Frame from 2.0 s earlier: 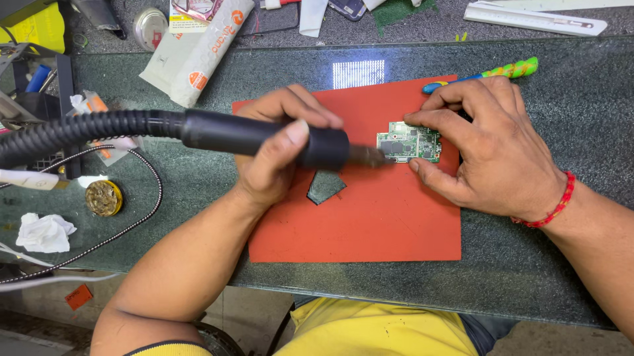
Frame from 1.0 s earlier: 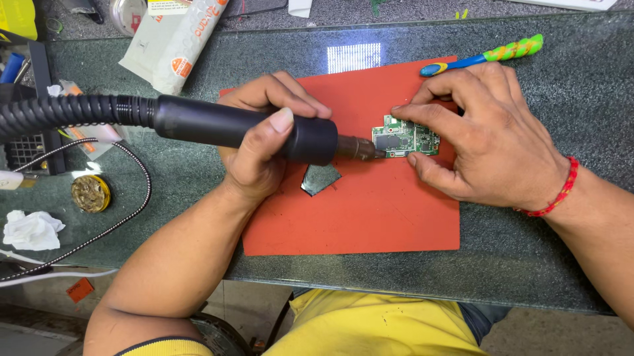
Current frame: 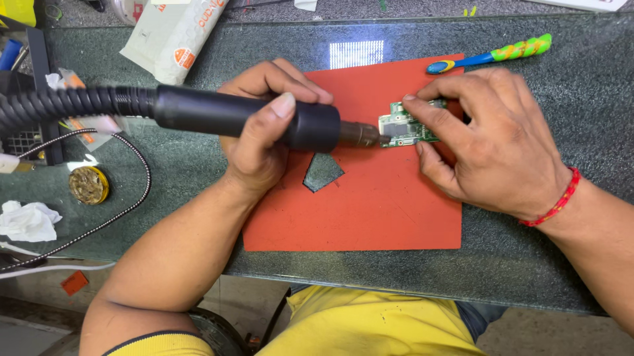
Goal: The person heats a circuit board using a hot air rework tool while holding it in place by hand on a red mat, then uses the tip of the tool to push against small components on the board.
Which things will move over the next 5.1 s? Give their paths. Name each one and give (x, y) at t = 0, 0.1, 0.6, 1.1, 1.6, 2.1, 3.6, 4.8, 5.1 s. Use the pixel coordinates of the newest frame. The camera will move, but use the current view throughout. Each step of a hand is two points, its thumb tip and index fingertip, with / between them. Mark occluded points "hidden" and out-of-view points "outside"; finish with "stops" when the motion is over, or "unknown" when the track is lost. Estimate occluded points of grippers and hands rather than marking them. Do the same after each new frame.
black hot air rework gun: (260, 119) (260, 114) (233, 116) (228, 105) (234, 111) (254, 120) (253, 116) (232, 110) (246, 115)
small green circuit board: (410, 125) (406, 128) (399, 120) (394, 120) (383, 126) (383, 120) (379, 123) (388, 129) (388, 128)
left hand: (281, 103)/(305, 107) (281, 99)/(305, 98) (252, 97)/(282, 93) (249, 81)/(273, 88) (255, 94)/(283, 88) (279, 106)/(302, 96) (278, 100)/(301, 108) (248, 97)/(275, 85) (266, 99)/(292, 96)
right hand: (425, 147)/(411, 108) (425, 149)/(409, 113) (412, 138)/(409, 96) (409, 140)/(403, 92) (406, 143)/(401, 86) (404, 138)/(406, 88) (407, 154)/(397, 96) (409, 149)/(398, 103) (409, 150)/(399, 104)

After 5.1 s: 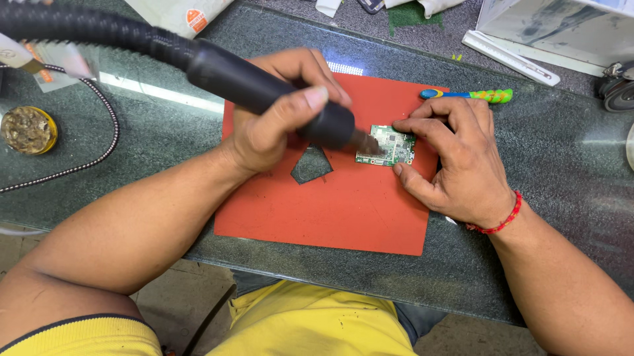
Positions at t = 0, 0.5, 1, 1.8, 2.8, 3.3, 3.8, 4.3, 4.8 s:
black hot air rework gun: (282, 101) (278, 98) (277, 101) (281, 104) (277, 102) (276, 100) (294, 105) (315, 110) (362, 153)
small green circuit board: (386, 146) (385, 147) (386, 146) (388, 147) (387, 148) (386, 147) (415, 108) (400, 148) (399, 153)
left hand: (312, 92)/(326, 97) (307, 86)/(320, 97) (310, 96)/(322, 112) (314, 98)/(318, 111) (313, 93)/(319, 109) (311, 90)/(317, 107) (327, 101)/(333, 104) (359, 143)/(348, 127) (394, 168)/(379, 137)
right hand: (399, 169)/(401, 128) (399, 168)/(400, 128) (400, 169)/(401, 127) (400, 169)/(401, 127) (399, 170)/(401, 129) (398, 170)/(400, 129) (432, 150)/(440, 118) (414, 163)/(420, 130) (415, 177)/(413, 140)

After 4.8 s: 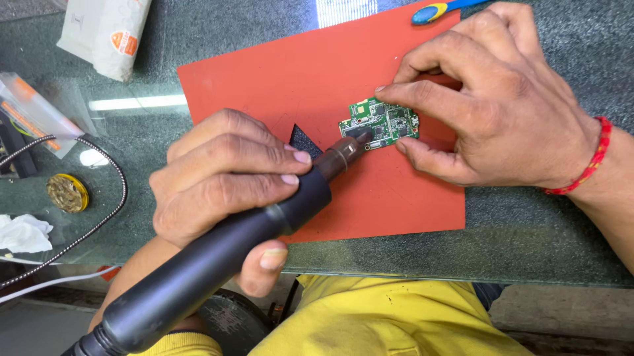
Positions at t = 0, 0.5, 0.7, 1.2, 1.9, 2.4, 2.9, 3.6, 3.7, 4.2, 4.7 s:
black hot air rework gun: (238, 239) (239, 234) (240, 235) (243, 237) (242, 241) (238, 243) (230, 239) (236, 229) (239, 230) (272, 229) (204, 140)
small green circuit board: (380, 124) (373, 128) (374, 129) (374, 131) (375, 130) (373, 132) (371, 132) (366, 122) (366, 122) (366, 122) (357, 147)
left hand: (285, 245)/(284, 178) (293, 238)/(290, 172) (293, 238)/(292, 175) (299, 240)/(297, 178) (296, 243)/(297, 178) (290, 245)/(291, 179) (280, 242)/(285, 175) (291, 232)/(289, 170) (294, 233)/(293, 169) (383, 266)/(370, 211) (291, 131)/(282, 127)
right hand: (413, 146)/(393, 100) (407, 150)/(393, 103) (405, 150)/(393, 105) (405, 149)/(395, 106) (406, 149)/(396, 107) (405, 150)/(392, 107) (405, 150)/(392, 109) (386, 171)/(380, 105) (377, 178)/(372, 119) (390, 205)/(397, 157) (380, 160)/(369, 103)

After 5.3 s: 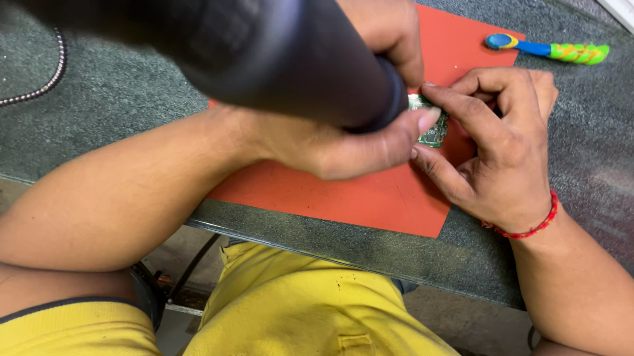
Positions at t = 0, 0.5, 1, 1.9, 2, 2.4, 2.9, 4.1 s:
black hot air rework gun: (312, 64) (337, 81) (325, 58) (327, 52) (329, 56) (334, 68) (332, 66) (339, 69)
small green circuit board: (424, 123) (431, 128) (433, 124) (436, 128) (437, 128) (438, 124) (443, 123) (451, 123)
left hand: (418, 119)/(391, 99) (420, 139)/(405, 112) (425, 124)/(417, 107) (416, 119)/(417, 100) (420, 125)/(419, 106) (421, 125)/(413, 98) (423, 123)/(413, 96) (430, 135)/(422, 107)
right hand: (412, 147)/(430, 95) (413, 147)/(429, 100) (404, 144)/(425, 95) (406, 151)/(431, 98) (404, 151)/(430, 98) (413, 149)/(436, 95) (416, 147)/(440, 95) (416, 149)/(444, 96)

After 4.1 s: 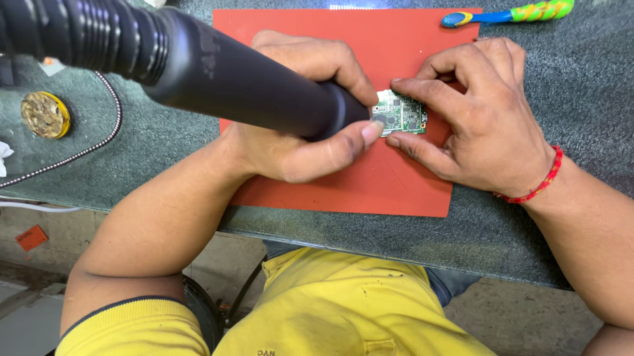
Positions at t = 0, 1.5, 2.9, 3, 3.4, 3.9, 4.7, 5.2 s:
black hot air rework gun: (267, 89) (257, 96) (258, 93) (258, 104) (256, 94) (244, 92) (284, 104) (237, 91)
small green circuit board: (396, 113) (391, 117) (391, 117) (392, 114) (390, 115) (390, 116) (379, 125) (385, 125)
left hand: (361, 126)/(350, 104) (354, 119)/(344, 99) (353, 120)/(337, 103) (353, 132)/(342, 112) (354, 123)/(340, 101) (347, 119)/(341, 103) (341, 142)/(340, 130) (341, 134)/(334, 119)
right hand: (392, 145)/(399, 91) (390, 147)/(398, 98) (389, 145)/(396, 93) (389, 143)/(396, 92) (387, 142)/(394, 90) (389, 144)/(395, 92) (391, 147)/(388, 101) (392, 150)/(397, 103)

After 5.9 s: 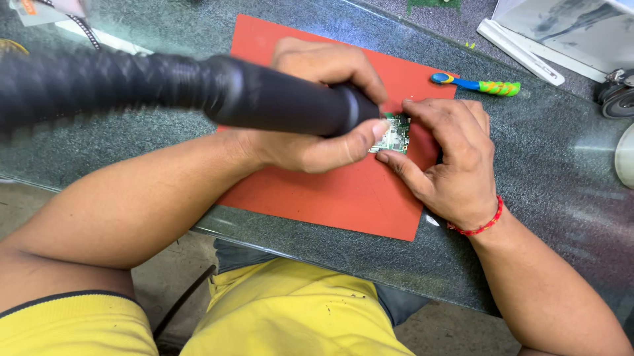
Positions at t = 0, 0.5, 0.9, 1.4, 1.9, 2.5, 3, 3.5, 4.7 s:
black hot air rework gun: (299, 104) (282, 63) (283, 71) (269, 60) (274, 86) (271, 74) stops
small green circuit board: (390, 134) (382, 128) (392, 128) (388, 128) (394, 127) (385, 123) (389, 124) stops
left hand: (373, 131)/(364, 112) (363, 101)/(352, 94) (365, 102)/(356, 90) (358, 93)/(348, 85) (362, 114)/(357, 98) (357, 99)/(354, 83) (356, 109)/(357, 90) (359, 112)/(357, 94) (362, 107)/(358, 88)
right hand: (381, 155)/(407, 109) (385, 151)/(402, 109) (401, 149)/(410, 106) (401, 153)/(410, 109) (399, 151)/(410, 108) (399, 152)/(395, 136) (397, 160)/(380, 152) (393, 158)/(381, 146) (390, 158)/(387, 148)

